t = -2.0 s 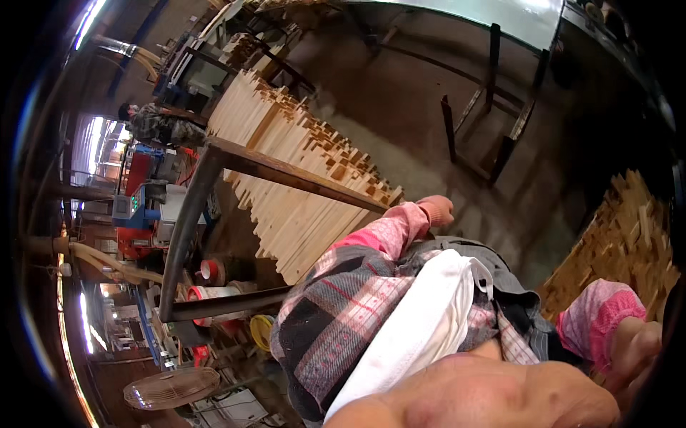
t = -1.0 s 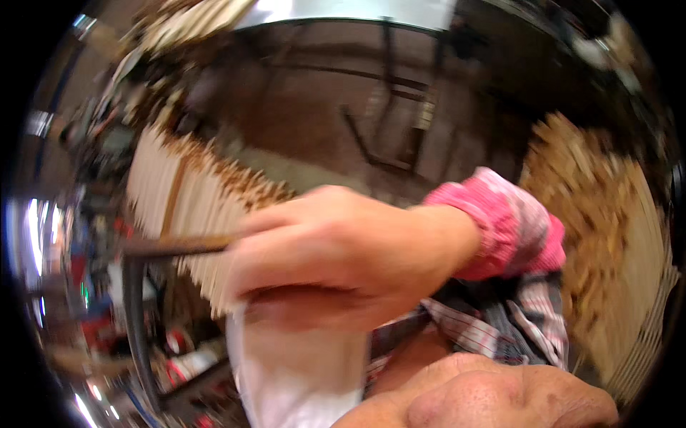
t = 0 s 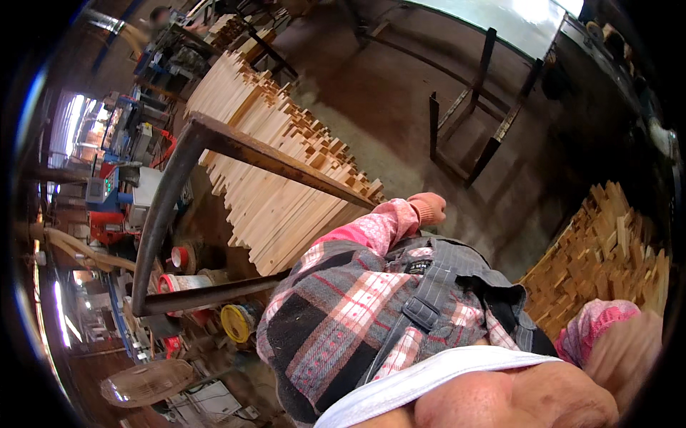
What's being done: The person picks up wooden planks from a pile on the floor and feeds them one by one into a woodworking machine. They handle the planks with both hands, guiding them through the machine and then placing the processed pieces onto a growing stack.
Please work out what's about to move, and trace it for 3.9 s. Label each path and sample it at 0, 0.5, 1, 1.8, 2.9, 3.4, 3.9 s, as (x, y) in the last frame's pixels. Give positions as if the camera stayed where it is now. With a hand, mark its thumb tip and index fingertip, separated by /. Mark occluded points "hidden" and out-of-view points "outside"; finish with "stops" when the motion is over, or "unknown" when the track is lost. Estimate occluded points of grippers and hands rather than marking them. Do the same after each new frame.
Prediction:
left hand: (442, 216)/(439, 212) (445, 218)/(441, 212) (459, 204)/(455, 200) (478, 206)/(473, 201) (553, 266)/(552, 276) (491, 399)/(498, 396) outside
right hand: (553, 400)/(569, 357) (567, 424)/(584, 379) (548, 365)/(557, 304) (578, 416)/(582, 400) (515, 319)/(522, 307) (487, 398)/(489, 396) outside

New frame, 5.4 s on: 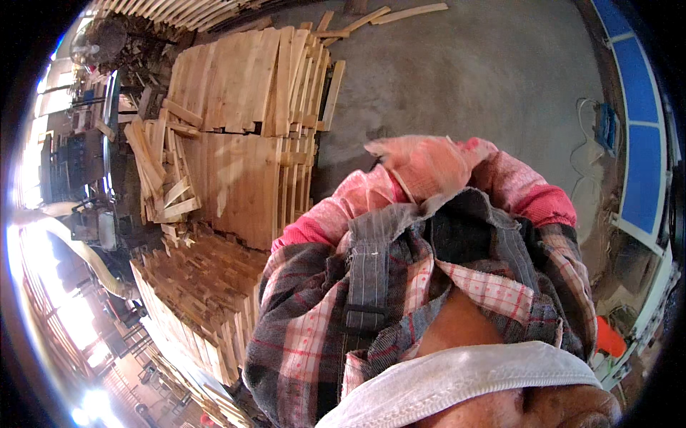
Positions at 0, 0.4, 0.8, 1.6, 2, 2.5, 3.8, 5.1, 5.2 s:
bundle of wooden planks: (345, 29) (345, 29) (345, 29) (345, 29) (345, 29) (343, 37) (388, 33) (265, 62) (259, 68)
short wooden plank: (333, 94) (333, 94) (333, 94) (333, 94) (333, 94) (346, 91) (378, 35) hidden hidden
left hand: (457, 156)/(466, 142) (423, 40)/(428, 35) (380, 3)/(378, 5) outside (354, 66)/(356, 67) (343, 105)/(344, 104) (397, 35)/(393, 38) (263, 57)/(265, 58) (255, 65)/(258, 66)
right hand: (377, 146)/(357, 150) (419, 16)/(410, 14) (395, 0)/(394, 3) outside/(334, 2) (347, 35)/(351, 33) (360, 35)/(354, 29) (409, 29)/(406, 24) (276, 46)/(273, 53) (269, 53)/(268, 58)

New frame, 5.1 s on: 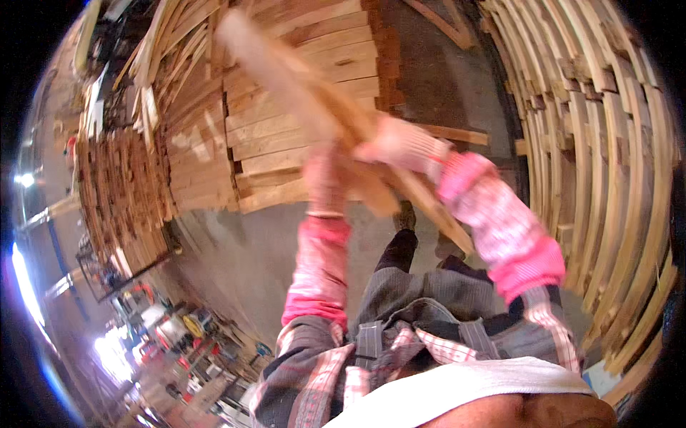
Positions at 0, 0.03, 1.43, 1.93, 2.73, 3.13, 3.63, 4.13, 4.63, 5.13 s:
bundle of wooden planks: (343, 123) (328, 116) (296, 119) (304, 110) (192, 57) (232, 6) stops
single wooden plank: (448, 134) (448, 134) (446, 82) (318, 88) (201, 19) hidden hidden hidden hidden hidden
bunch of three wooden slats: (445, 21) (445, 21) (445, 21) (445, 21) (445, 21) (445, 21) (445, 21) (427, 31) (451, 11) outside
left hand: (337, 141)/(339, 140) (315, 130)/(319, 131) (318, 119)/(291, 135) (329, 127)/(315, 144) (198, 58)/(209, 60) outside outside outside outside outside
right hand: (369, 157)/(362, 140) (349, 149)/(349, 132) (451, 106)/(457, 97) (331, 115)/(342, 108) (227, 40)/(231, 36) (416, 12)/(419, 17) (435, 23)/(440, 27) (434, 42)/(446, 36) (448, 23)/(463, 19) (447, 6)/outside

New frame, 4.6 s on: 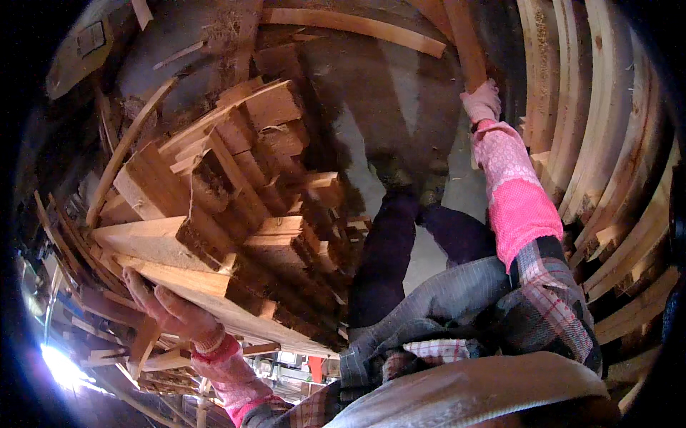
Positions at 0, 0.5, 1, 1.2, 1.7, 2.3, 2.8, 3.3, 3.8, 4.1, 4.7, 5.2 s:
bunch of three wooden slats: (465, 43) (451, 10) (352, 85) (190, 288) (169, 311) stops
pair of narrow wooden slats: (354, 25) (354, 25) (354, 25) (354, 25) (354, 25) (323, 32) (348, 41) outside (232, 26) (75, 139) hidden hidden
left hand: (167, 293)/(135, 272) (168, 298)/(137, 277) (227, 300)/(180, 287) (215, 409)/(188, 373) (145, 374)/(124, 376) (150, 206)/(135, 194) (167, 231)/(146, 217) (168, 237)/(145, 222) (172, 226)/(150, 215) (167, 224)/(149, 216) (45, 207)/(59, 183) unknown
right hand: (461, 94)/(489, 83) (467, 55)/(486, 32) (310, 280)/(303, 191) (212, 415)/(181, 384) (201, 241)/(195, 191) (388, 30)/(392, 33) (407, 66)/(414, 61) outside (285, 35)/(307, 23) (172, 107)/(197, 106) (74, 347)/(91, 315) unknown

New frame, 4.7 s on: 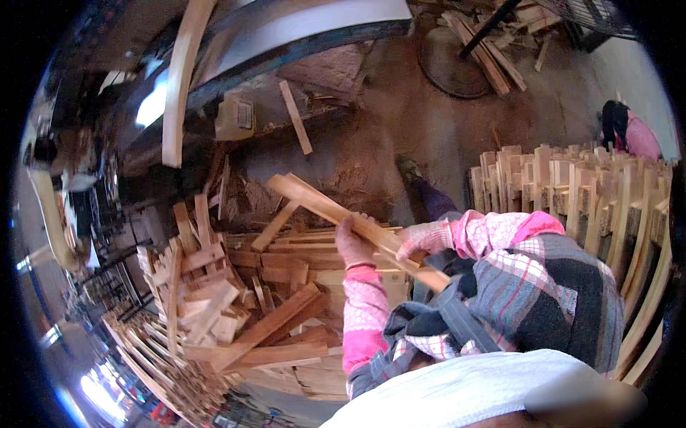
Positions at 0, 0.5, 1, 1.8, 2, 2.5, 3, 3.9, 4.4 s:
pair of narrow wooden slats: (354, 225) (442, 93) hidden hidden hidden hidden hidden outside outside
thin wooden strip: (295, 118) (295, 118) (295, 118) (295, 118) (295, 118) (301, 132) (316, 153) (467, 28) hidden
pair of wide wooden planks: (182, 75) (182, 75) (182, 75) (182, 75) (182, 75) (182, 75) (182, 75) (191, 72) (220, 138)
left hand: (350, 215)/(357, 213) (388, 161)/(387, 160) (343, 233)/(338, 232) (332, 267)/(315, 286) (335, 266)/(319, 285) (338, 268)/(318, 286) (325, 270)/(311, 283) (187, 133)/(161, 131) (190, 167)/(221, 134)
right hand: (396, 256)/(390, 256) (439, 124)/(447, 125) (398, 24)/(401, 15) (370, 164)/(374, 165) (342, 164)/(346, 164) (313, 159)/(317, 159) (376, 143)/(375, 138) (451, 23)/(456, 14) (447, 79)/(447, 78)

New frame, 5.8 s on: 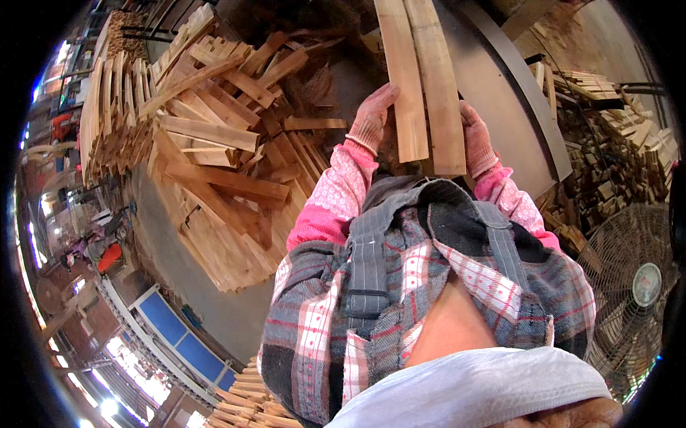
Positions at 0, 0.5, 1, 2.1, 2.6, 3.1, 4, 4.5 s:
pair of wide wooden planks: (423, 80) (454, 63) (448, 83) (487, 43) (538, 190) (528, 239) hidden hidden
left hand: (395, 90)/(402, 82) (430, 104)/(430, 94) (451, 69)/(455, 63) (545, 108)/(544, 103) (553, 100)/(567, 82) (537, 91)/(553, 78) (404, 125)/(403, 116) (327, 120)/(325, 115)
right hand: (465, 104)/(441, 105) (445, 124)/(431, 115) (477, 98)/(455, 99) (501, 157)/(508, 133) (531, 229)/(528, 228) (520, 256)/(520, 261) (566, 127)/(574, 116) outside/(554, 1)

